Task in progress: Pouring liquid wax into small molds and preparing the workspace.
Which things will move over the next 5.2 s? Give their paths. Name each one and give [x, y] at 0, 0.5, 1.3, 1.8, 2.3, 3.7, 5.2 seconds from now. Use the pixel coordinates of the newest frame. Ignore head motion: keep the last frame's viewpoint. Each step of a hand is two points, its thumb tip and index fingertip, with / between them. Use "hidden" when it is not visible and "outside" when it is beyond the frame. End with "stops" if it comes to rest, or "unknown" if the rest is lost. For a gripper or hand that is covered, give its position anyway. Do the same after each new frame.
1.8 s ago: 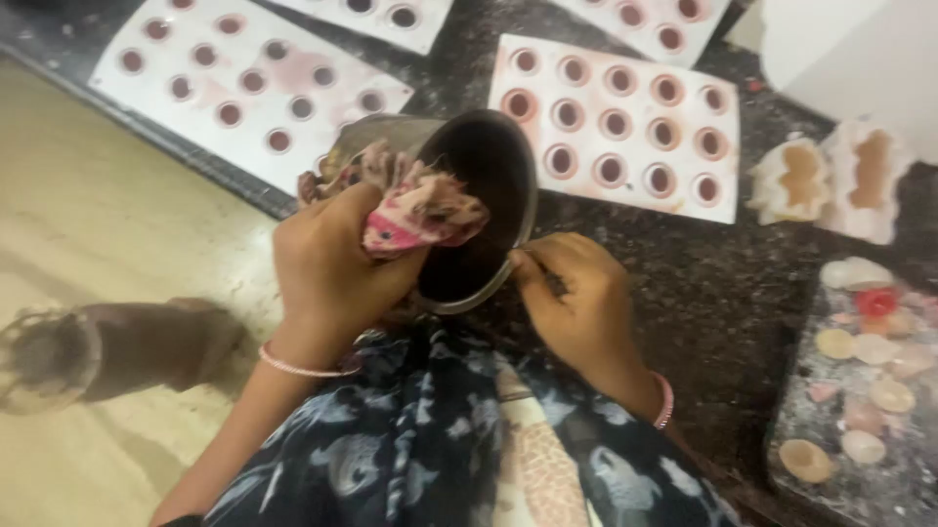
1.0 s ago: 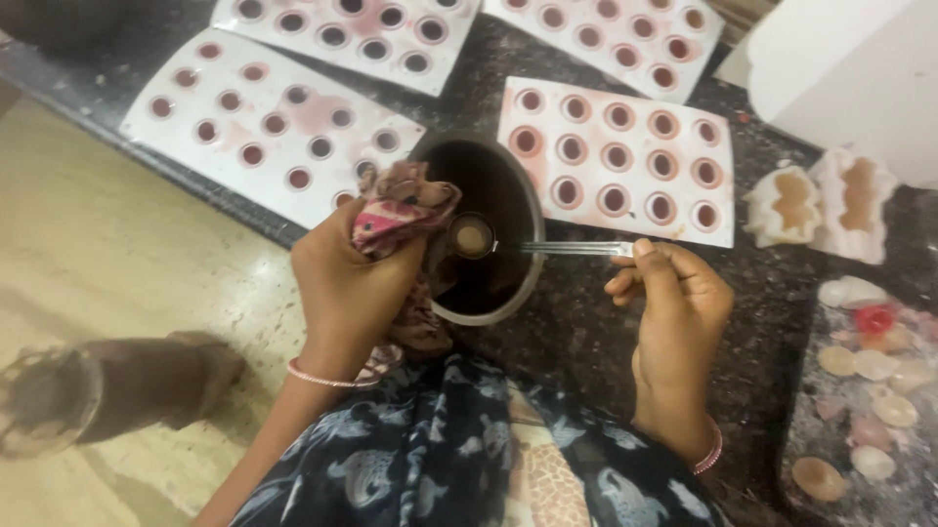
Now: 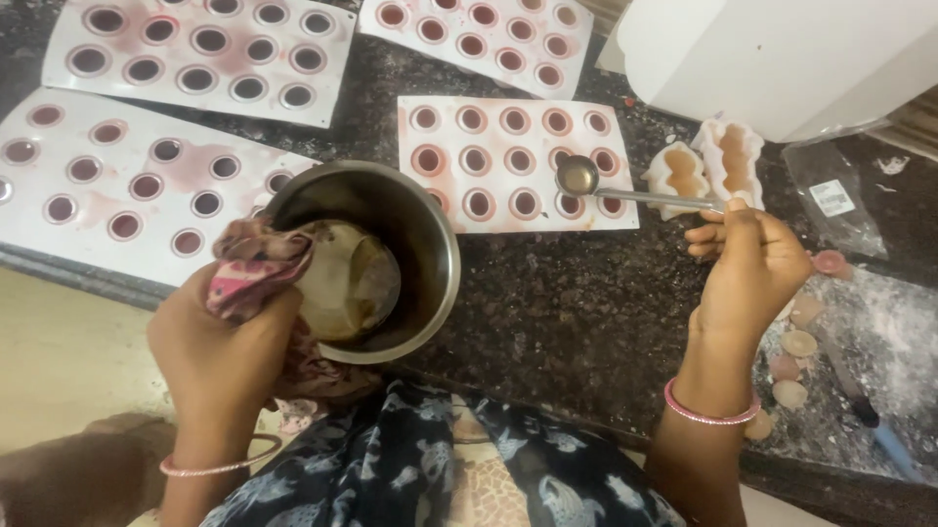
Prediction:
steel pot of melted wax: [356, 261] [347, 262] [344, 265] [345, 264] [348, 268] [331, 275] [337, 275]
pink patterned cloth rag: [261, 271] [245, 274] [236, 282] [238, 283] [251, 287] [233, 291] [233, 293]
long-handled steel spoon: [645, 195] [662, 203] [660, 204] [653, 199] [649, 203] [587, 199] [541, 181]
left hand: [288, 285]/[264, 272] [272, 286]/[255, 273] [270, 289]/[253, 270] [271, 287]/[253, 271] [277, 296]/[255, 279] [256, 303]/[250, 303] [257, 305]/[239, 302]
right hand: [740, 203]/[720, 214] [744, 209]/[724, 215] [732, 206]/[715, 213] [721, 189]/[700, 213] [725, 200]/[708, 207] [664, 201]/[647, 214] [563, 239]/[570, 243]

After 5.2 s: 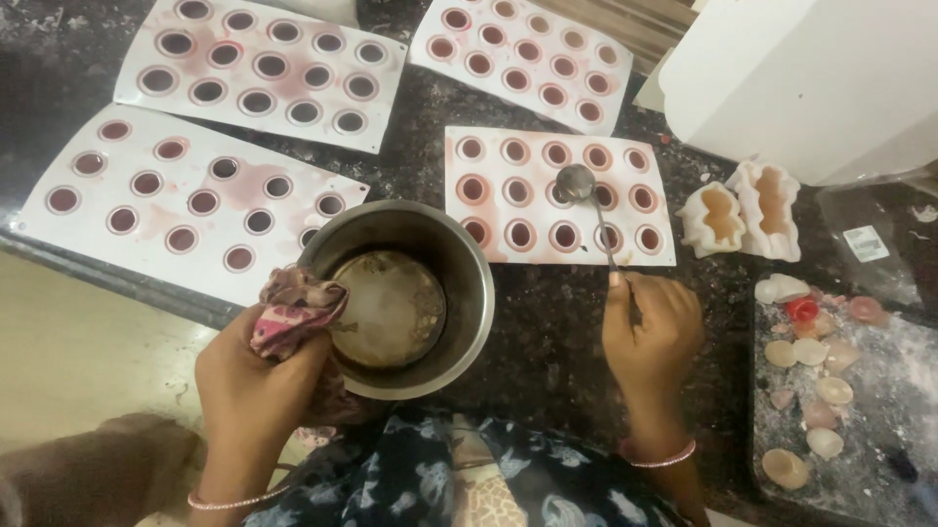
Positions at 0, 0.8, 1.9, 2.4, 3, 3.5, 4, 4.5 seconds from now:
steel pot of melted wax: [394, 300] [404, 285] [404, 290] [412, 295] [408, 301] [383, 271] [370, 277] [367, 277]
pink patterned cloth rag: [298, 313] [304, 294] [371, 292] [392, 291] [389, 285] [317, 263] [289, 280] [284, 284]
long-handled steel spoon: [596, 220] [610, 222] [458, 347] [456, 317] [466, 303] [484, 250] [596, 138] [630, 136]
left hand: [320, 326]/[300, 322] [327, 311]/[323, 297] [388, 316]/[351, 305] [407, 313]/[366, 303] [398, 313]/[365, 284] [335, 281]/[304, 290] [306, 298]/[286, 291] [304, 301]/[282, 295]
right hand: [616, 277]/[622, 282] [670, 272]/[659, 266] [468, 338]/[475, 329] [461, 314]/[471, 313] [495, 293]/[489, 307] [581, 233]/[567, 243] [671, 130]/[656, 145] [696, 127]/[680, 143]

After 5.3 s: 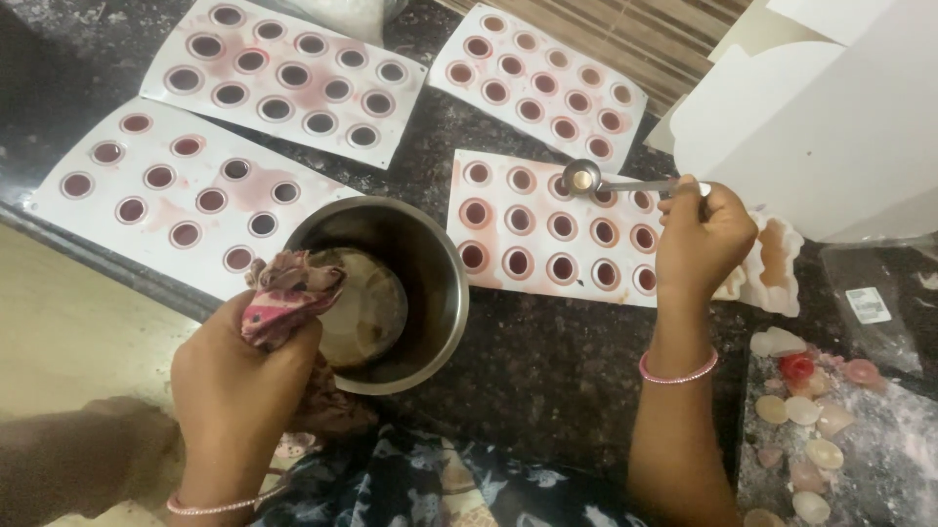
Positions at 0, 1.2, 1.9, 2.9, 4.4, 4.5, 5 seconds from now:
steel pot of melted wax: [372, 296] [356, 327] outside outside outside outside outside
pink patterned cloth rag: [292, 297] [251, 359] outside outside outside outside outside
long-handled steel spoon: [633, 184] [613, 190] [534, 191] [422, 158] outside outside outside
left hand: [306, 316]/[284, 308] [282, 370]/[271, 351] outside outside outside outside outside
right hand: [689, 179]/[672, 193] [699, 195]/[691, 194] [620, 197]/[616, 196] [490, 165]/[473, 173] outside/[194, 6] outside/[198, 10] outside/[195, 22]

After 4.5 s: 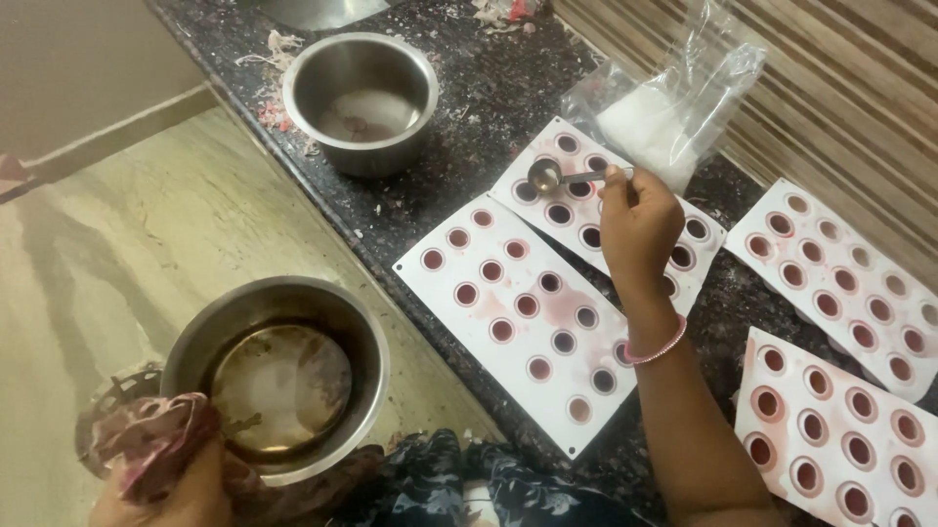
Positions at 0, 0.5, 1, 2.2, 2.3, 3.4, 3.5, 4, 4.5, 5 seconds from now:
steel pot of melted wax: [276, 381] [286, 371] [289, 369] [343, 395] [349, 399] [403, 429] [398, 424] [377, 390] [369, 322] [364, 284]
pink patterned cloth rag: [158, 442] [169, 427] [172, 424] [236, 439] [248, 442] [357, 443] [350, 436] [337, 379] [302, 314] [284, 282]
long-handled steel spoon: [579, 177] [573, 179] [565, 189] [599, 230] [579, 249] [443, 463] [438, 462] [424, 387] [441, 318] [627, 190]
left hand: [217, 437]/[200, 419] [214, 427]/[210, 407] [227, 416]/[212, 403] [276, 433]/[251, 422] [298, 438]/[270, 413] [387, 449]/[352, 430] [379, 444]/[342, 420] [354, 399]/[318, 362] [333, 328]/[314, 295] [309, 287]/[295, 262]
right hand: [613, 168]/[611, 193] [601, 182]/[609, 205] [581, 204]/[585, 212] [709, 252]/[689, 261] [710, 271]/[691, 275] [460, 491]/[462, 472] [459, 498]/[458, 477] [454, 377]/[456, 400] [510, 288]/[501, 308] [741, 173]/[722, 184]

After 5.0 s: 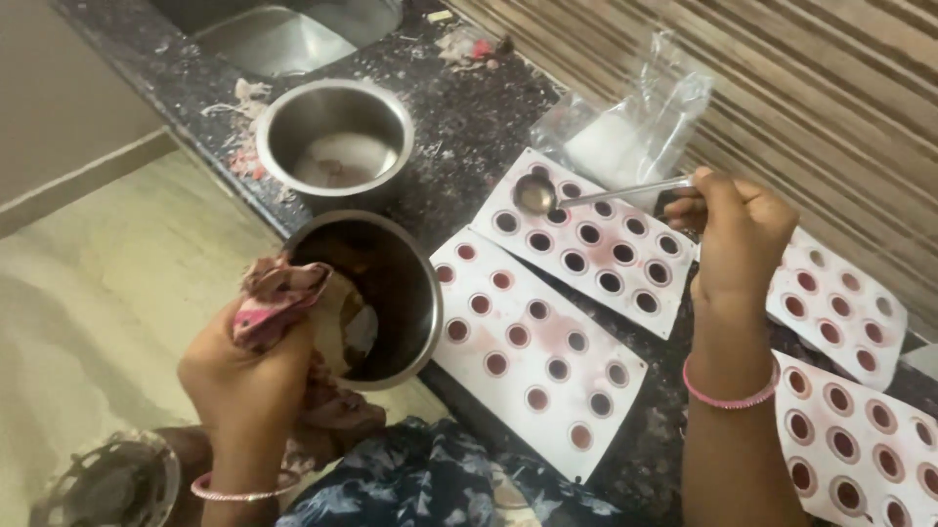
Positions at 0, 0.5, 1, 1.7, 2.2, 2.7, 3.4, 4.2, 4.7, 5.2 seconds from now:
steel pot of melted wax: [359, 300] [338, 300] [319, 307] [323, 309] [325, 308] [330, 308] [334, 311] [343, 290] [366, 278] [363, 282]
pink patterned cloth rag: [278, 303] [240, 312] [215, 326] [220, 325] [226, 320] [231, 321] [235, 323] [265, 308] [316, 293] [325, 285]
long-handled steel spoon: [604, 193] [639, 150] [613, 141] [598, 144] [632, 157] [628, 168] [611, 184] [593, 179] [399, 327] [402, 318]
left hand: [305, 307]/[288, 283] [279, 321]/[265, 315] [264, 326]/[238, 296] [265, 324]/[248, 314] [264, 329]/[248, 317] [272, 332]/[253, 310] [275, 333]/[257, 305] [304, 309]/[267, 281] [343, 307]/[311, 296] [342, 300]/[309, 294]
right hand: [707, 173]/[691, 183] [698, 133]/[679, 152] [643, 123]/[639, 149] [619, 138]/[622, 158] [670, 155]/[661, 176] [647, 178]/[648, 184] [622, 216]/[625, 211] [714, 198]/[699, 210] [423, 346]/[424, 331] [429, 352]/[422, 330]

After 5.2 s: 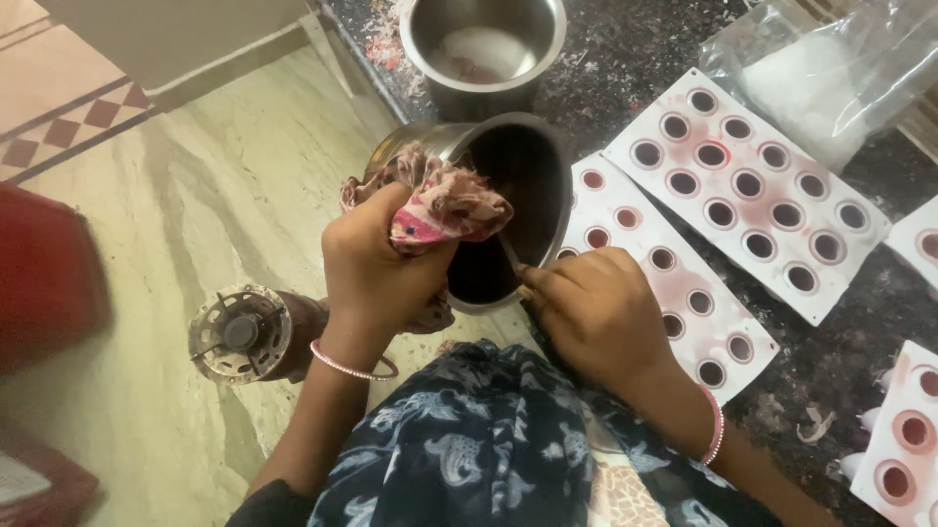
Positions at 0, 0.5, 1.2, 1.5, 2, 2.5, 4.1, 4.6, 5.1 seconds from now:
steel pot of melted wax: [481, 209] [485, 204] [528, 175] [521, 189] [447, 195] [450, 203] [469, 209] [480, 227] hidden
pink patterned cloth rag: [443, 205] [462, 171] [464, 153] [432, 168] [338, 197] [344, 200] [364, 201] [378, 218] hidden
long-handled steel spoon: [511, 255] [523, 272] [713, 174] [851, 139] [840, 133] [872, 149] [835, 179] [880, 245] [878, 353]
left hand: [457, 224]/[426, 212] [472, 194]/[449, 175] [503, 166]/[479, 129] [457, 178]/[449, 159] [358, 187]/[348, 179] [376, 205]/[365, 167] [403, 199]/[394, 192] [416, 219]/[397, 203] unknown
right hand: [533, 296]/[530, 272] [532, 274]/[530, 282] [858, 188]/[829, 199] outside/[929, 171] [901, 135]/[868, 164] outside/[910, 180] [808, 234]/[817, 223] outside outside

